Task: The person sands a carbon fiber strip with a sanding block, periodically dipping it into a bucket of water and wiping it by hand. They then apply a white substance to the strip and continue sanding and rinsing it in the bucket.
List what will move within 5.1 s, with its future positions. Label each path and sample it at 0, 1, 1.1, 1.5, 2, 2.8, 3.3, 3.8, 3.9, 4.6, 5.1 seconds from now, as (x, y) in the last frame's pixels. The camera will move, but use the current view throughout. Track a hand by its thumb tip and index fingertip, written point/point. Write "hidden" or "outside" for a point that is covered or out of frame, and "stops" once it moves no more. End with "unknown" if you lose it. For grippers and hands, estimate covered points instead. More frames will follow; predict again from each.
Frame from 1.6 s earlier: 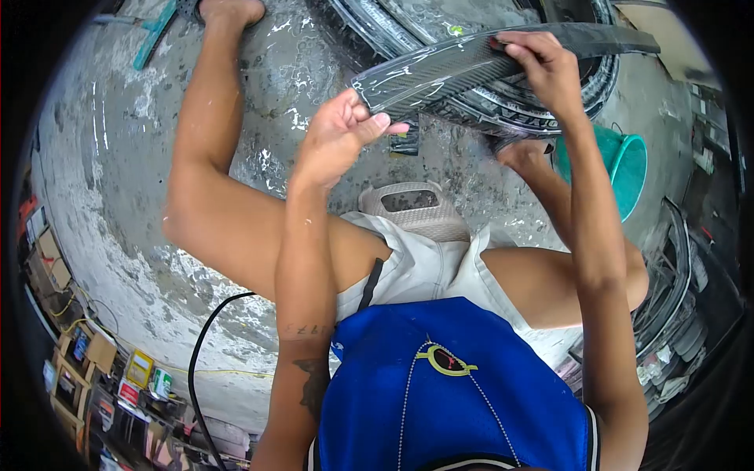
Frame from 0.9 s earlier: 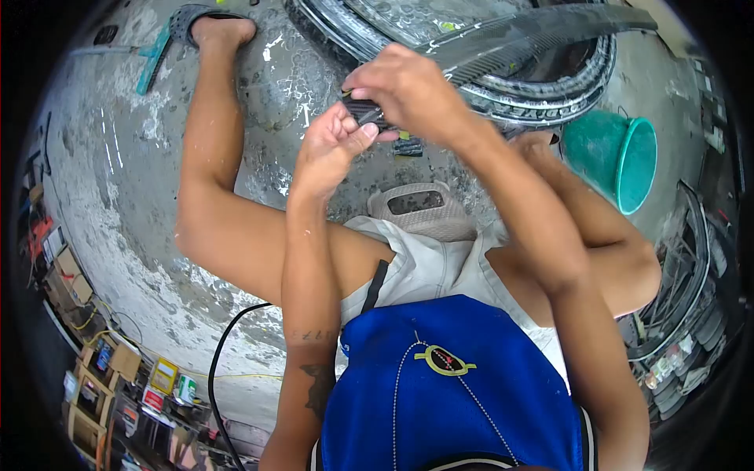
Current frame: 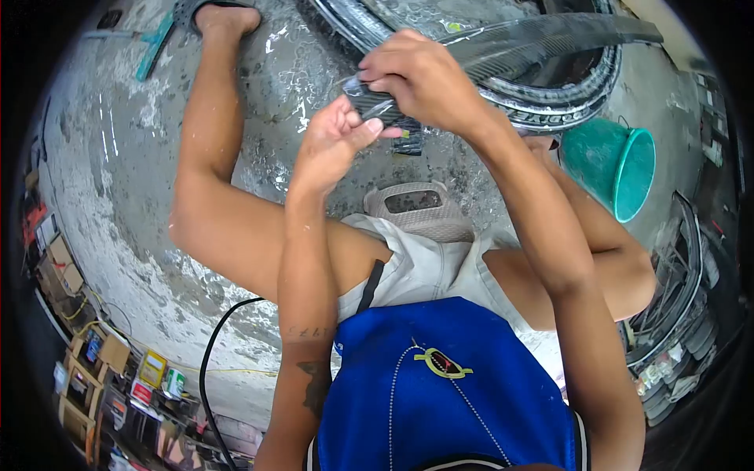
carbon fiber strip: (495, 52) (508, 48) (484, 55) (515, 45) (508, 49) (476, 33) (468, 40) (490, 28) (494, 31) (492, 29) (491, 40)
small red and black sanding block: (363, 80) (413, 68) (506, 68) (666, 118) (635, 91) (489, 18) (452, 35) (392, 88) (379, 101) hidden hidden
left hand: (380, 119)/(383, 97) (389, 122)/(388, 99) (388, 119)/(386, 96) (357, 137)/(329, 94) (370, 119)/(387, 74) (389, 78)/(380, 68) (384, 86)/(384, 72) (391, 76)/(383, 71) (391, 81)/(383, 76) (390, 82)/(383, 65) (387, 97)/(388, 75)
right hand: (393, 74)/(386, 65) (442, 66)/(435, 59) (506, 39)/(503, 32) (664, 112)/(665, 110) (499, 123)/(508, 106) (499, 26)/(475, 7) (463, 43)/(434, 27) (416, 72)/(387, 65) (409, 81)/(376, 77) (417, 62)/(386, 56) (407, 84)/(372, 83)

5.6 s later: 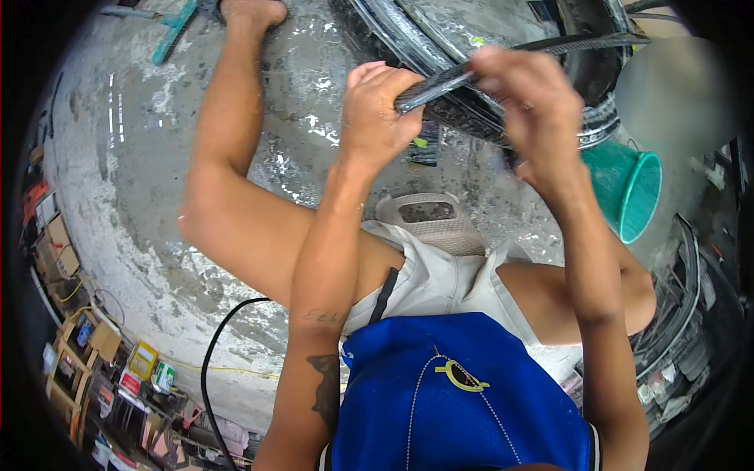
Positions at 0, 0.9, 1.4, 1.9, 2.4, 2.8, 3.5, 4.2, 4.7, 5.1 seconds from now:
carbon fiber strip: (507, 57) (482, 73) (488, 70) (486, 72) (482, 64) (498, 57) (537, 49) (533, 40) (526, 51) (556, 48)
small red and black sanding block: hidden (520, 123) (485, 116) (546, 124) (571, 105) (587, 93) (613, 89) (661, 136) (680, 162) (656, 67)
left hand: (421, 98)/(423, 86) (413, 106)/(421, 83) (415, 111)/(427, 83) (409, 106)/(422, 84) (425, 89)/(419, 82) (421, 86)/(419, 80) (410, 93)/(418, 84) (400, 96)/(399, 86) (403, 106)/(420, 78) (397, 106)/(412, 81)
right hand: (502, 88)/(484, 65) (538, 121)/(481, 78) (509, 144)/(440, 107) (553, 134)/(514, 78) (553, 114)/(504, 60) (588, 103)/(564, 44) (610, 89)/(602, 37) (600, 191)/(601, 193) (677, 156)/(677, 150) (658, 73)/(658, 61)

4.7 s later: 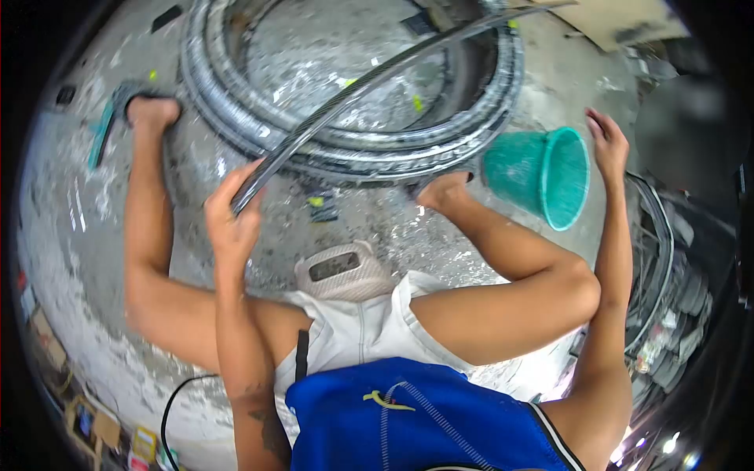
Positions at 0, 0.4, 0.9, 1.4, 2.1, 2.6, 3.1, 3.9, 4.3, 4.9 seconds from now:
carbon fiber strip: (359, 87) (397, 67) (376, 71) (342, 103) (340, 119) (335, 128) (338, 127) (336, 138) (328, 142) (330, 111)
small red and black sanding block: (595, 122) (516, 32) (444, 51) (355, 91) (406, 79) (374, 106) (436, 91) (460, 100) (416, 99) (258, 211)
left hand: (256, 189)/(261, 160) (255, 189)/(258, 163) (255, 179)/(259, 165) (256, 188)/(259, 163) (275, 197)/(267, 162) (281, 201)/(269, 166) (284, 200)/(273, 171) (269, 193)/(274, 167) (279, 200)/(275, 171) (272, 194)/(268, 173)
right hand: (588, 118)/(588, 111) (521, 37)/(517, 22) (419, 57)/(404, 43) (397, 88)/(378, 82) (397, 76)/(399, 70) (379, 106)/(368, 94) (425, 89)/(419, 76) (451, 109)/(435, 77) (409, 119)/(409, 89) (275, 192)/(245, 195)

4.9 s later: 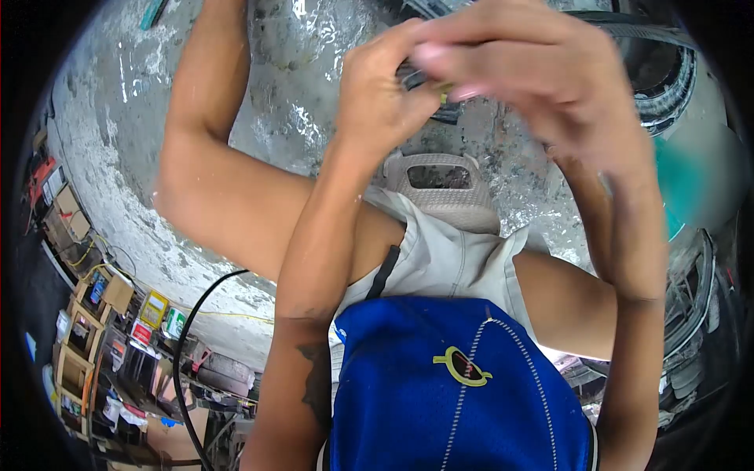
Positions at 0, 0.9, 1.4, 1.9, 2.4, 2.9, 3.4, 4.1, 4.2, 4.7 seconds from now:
carbon fiber strip: (577, 20) (581, 30) (496, 28) (559, 16) (587, 42) (593, 25) (590, 17) (600, 22) (600, 24) (610, 42)
small red and black sanding block: (445, 89) (428, 79) (511, 32) (616, 32) (673, 47) hidden hidden hidden hidden (674, 45)
left hand: (441, 72)/(446, 42) (441, 66)/(445, 44) (446, 47)/(438, 41) (450, 46)/(431, 52) (415, 78)/(439, 42) (409, 60)/(423, 48) (412, 55)/(415, 47) (408, 64)/(418, 48) (403, 68)/(418, 46) (406, 99)/(436, 44)
right hand: (481, 75)/(439, 56) (467, 59)/(431, 54) (557, 48)/(541, 42) (636, 27)/(634, 11) (662, 46)/(656, 32) unknown

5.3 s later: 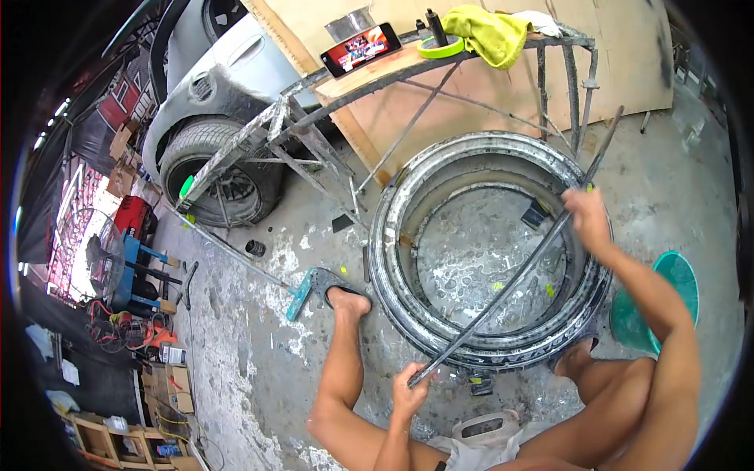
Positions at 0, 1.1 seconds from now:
right hand: (571, 210)/(562, 202) (581, 181)/(579, 174)

